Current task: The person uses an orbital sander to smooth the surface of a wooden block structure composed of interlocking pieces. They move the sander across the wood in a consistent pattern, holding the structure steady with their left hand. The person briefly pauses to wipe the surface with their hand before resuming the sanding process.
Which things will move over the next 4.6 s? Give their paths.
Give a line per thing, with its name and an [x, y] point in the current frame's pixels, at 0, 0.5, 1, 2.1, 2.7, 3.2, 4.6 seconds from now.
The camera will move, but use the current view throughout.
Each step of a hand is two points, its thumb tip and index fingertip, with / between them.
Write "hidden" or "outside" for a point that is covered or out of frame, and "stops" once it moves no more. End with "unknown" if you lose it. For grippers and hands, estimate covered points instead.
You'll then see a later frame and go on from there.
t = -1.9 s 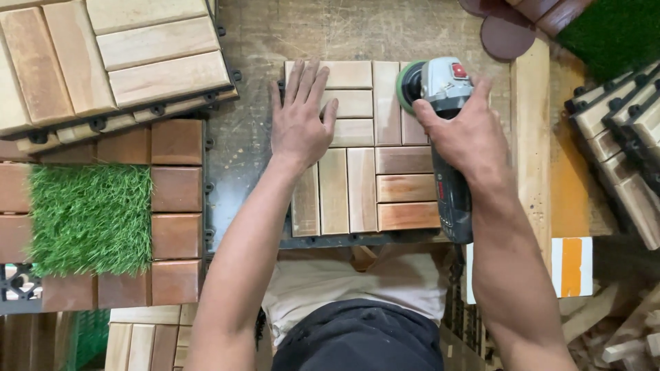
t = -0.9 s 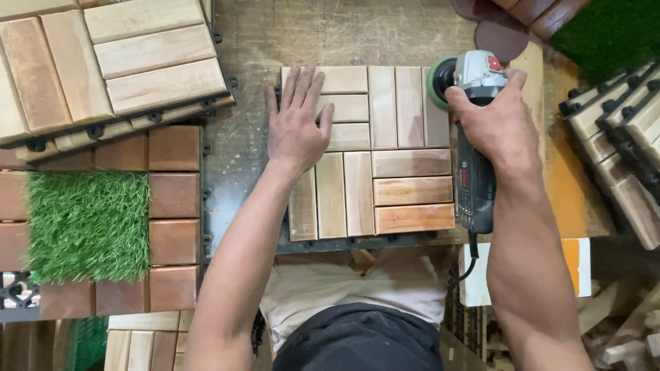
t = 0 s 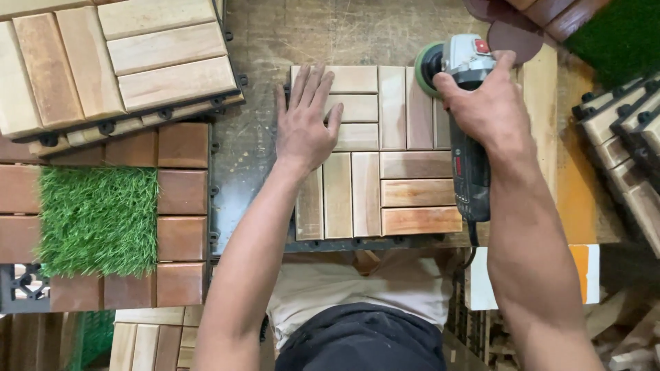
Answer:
gray and black electric sander with green pad: [466, 90] [480, 83] [419, 74] [335, 77] [343, 82] [372, 80] [470, 110]
left hand: [340, 106]/[331, 72] [340, 106]/[331, 73] [340, 107]/[332, 72] [303, 107]/[268, 70] [302, 109]/[268, 69] [301, 109]/[274, 69] [335, 123]/[301, 92]
right hand: [443, 77]/[491, 63] [454, 69]/[502, 59] [391, 67]/[452, 35] [309, 78]/[358, 45] [316, 82]/[365, 53] [344, 79]/[404, 39] [446, 102]/[498, 85]

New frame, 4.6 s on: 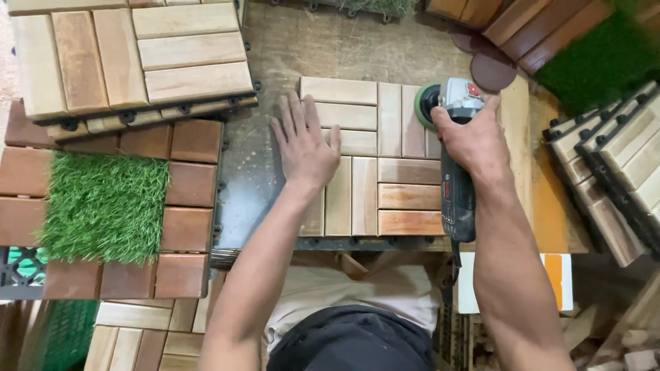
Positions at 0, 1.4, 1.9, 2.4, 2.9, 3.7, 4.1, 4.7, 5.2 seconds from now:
gray and black electric sander with green pad: [459, 121] [354, 92] [339, 82] [334, 123] [334, 151] [406, 144] [415, 161] [402, 219] [400, 252]
left hand: [338, 130]/[309, 99] [323, 178]/[296, 151] [319, 179]/[295, 151] [309, 177]/[283, 151] [303, 183]/[281, 155] [323, 178]/[294, 149] [327, 177]/[297, 150] [314, 177]/[297, 150] [308, 179]/[297, 150]
right hand: [439, 112]/[483, 101] [327, 97]/[374, 74] [316, 81]/[368, 49] [310, 128]/[351, 101] [310, 157]/[348, 127] [379, 142]/[427, 124] [389, 164]/[434, 143] [380, 232]/[416, 195] [382, 270]/[412, 216]

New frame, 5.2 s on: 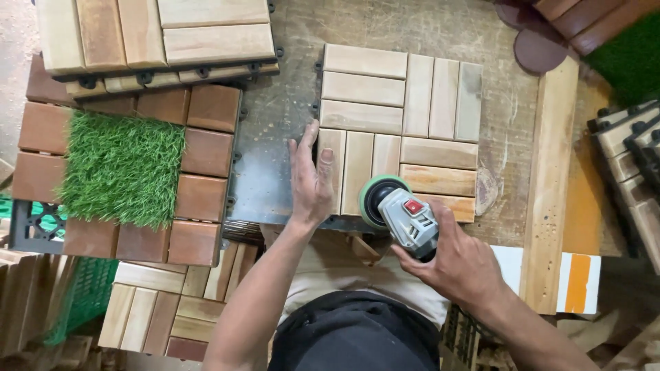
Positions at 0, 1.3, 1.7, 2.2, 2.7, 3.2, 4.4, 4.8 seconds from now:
gray and black electric sander with green pad: [417, 238] [397, 177] [400, 214] [380, 181] [381, 137] [362, 195] [378, 140] [363, 200]
left hand: [326, 154]/[317, 123] [297, 130]/[305, 114] [304, 125]/[308, 108] [297, 124]/[300, 94] [294, 121]/[293, 86] [295, 119]/[295, 88] [287, 115]/[293, 86] [289, 117]/[295, 87]
right hand: [396, 255]/[433, 202] [373, 191]/[411, 150] [380, 237]/[411, 187] [358, 201]/[393, 158] [355, 157]/[392, 116] [344, 216]/[375, 165] [354, 157]/[393, 117] [342, 218]/[374, 170]

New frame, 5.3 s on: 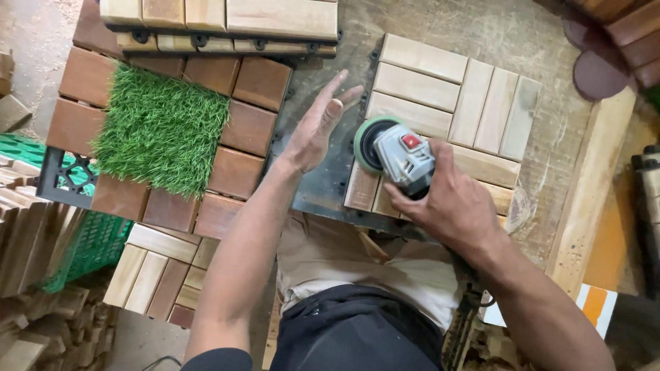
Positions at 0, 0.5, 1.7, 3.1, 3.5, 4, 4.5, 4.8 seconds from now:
gray and black electric sander with green pad: [411, 175] [458, 172] [552, 130] [424, 45] [478, 61] [567, 101] [565, 161] [551, 195]
left hand: [339, 101]/[347, 72] [371, 122]/[374, 92] [441, 166]/[414, 106] [427, 158]/[409, 161] [422, 158]/[411, 159] [444, 136]/[434, 91] [447, 136]/[435, 88] [450, 138]/[434, 89]
right hand: [384, 193]/[426, 154] [429, 186]/[475, 152] [528, 120]/[587, 113] [399, 46]/[455, 23] [458, 59]/[515, 39] [549, 92]/[612, 84] [552, 153]/[597, 149] [530, 188]/[575, 184]

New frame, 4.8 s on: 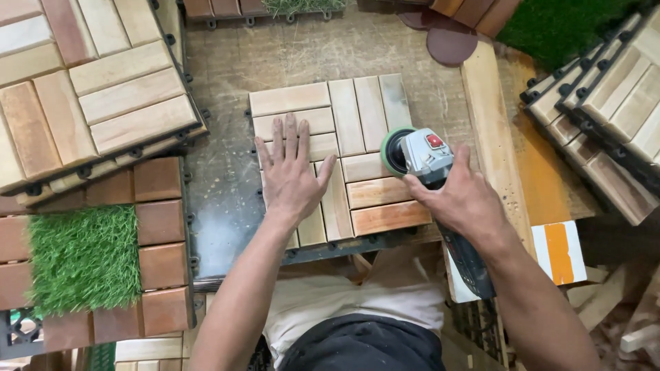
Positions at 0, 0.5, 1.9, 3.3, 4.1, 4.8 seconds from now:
gray and black electric sander with green pad: [433, 174] [412, 175] [468, 221] [447, 218] [406, 90] [315, 96]
left hand: [337, 158]/[306, 123] [331, 152]/[308, 125] [330, 154]/[308, 124] [329, 153]/[309, 125] [327, 153]/[308, 126] [305, 155]/[295, 145]
right hand: [407, 178]/[453, 154] [386, 181]/[430, 154] [438, 222]/[485, 197] [419, 223]/[463, 191] [379, 87]/[438, 59] [288, 106]/[336, 72]

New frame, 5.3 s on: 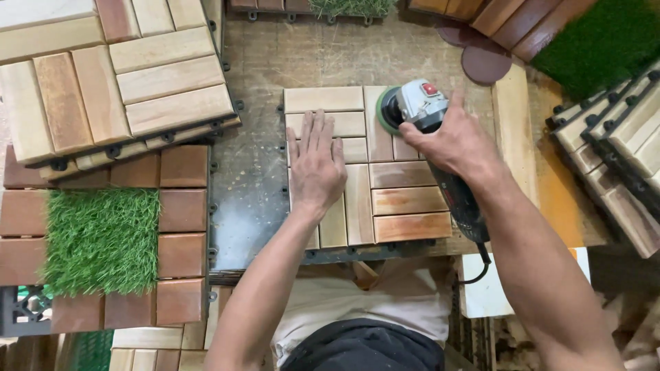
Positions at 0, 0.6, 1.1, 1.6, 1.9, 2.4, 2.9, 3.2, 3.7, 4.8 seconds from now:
gray and black electric sander with green pad: [428, 123] [410, 229] [409, 230] [392, 136] [378, 100] [442, 99] [423, 177] [470, 178] [412, 178] [400, 167]
left hand: [339, 140]/[332, 118] [343, 140]/[335, 124] [341, 139]/[333, 124] [343, 141]/[327, 118] [346, 141]/[326, 117] [349, 142]/[335, 119] [352, 144]/[334, 122] [363, 183]/[344, 150] [341, 209]/[308, 174] [340, 208]/[304, 173]
right hand: [403, 130]/[450, 99] [393, 251]/[424, 204] [394, 251]/[424, 206] [367, 143]/[408, 114] [354, 107]/[397, 76] [416, 98]/[466, 78] [396, 181]/[441, 157] [443, 175]/[492, 160] [383, 180]/[431, 156] [371, 174]/[419, 142]

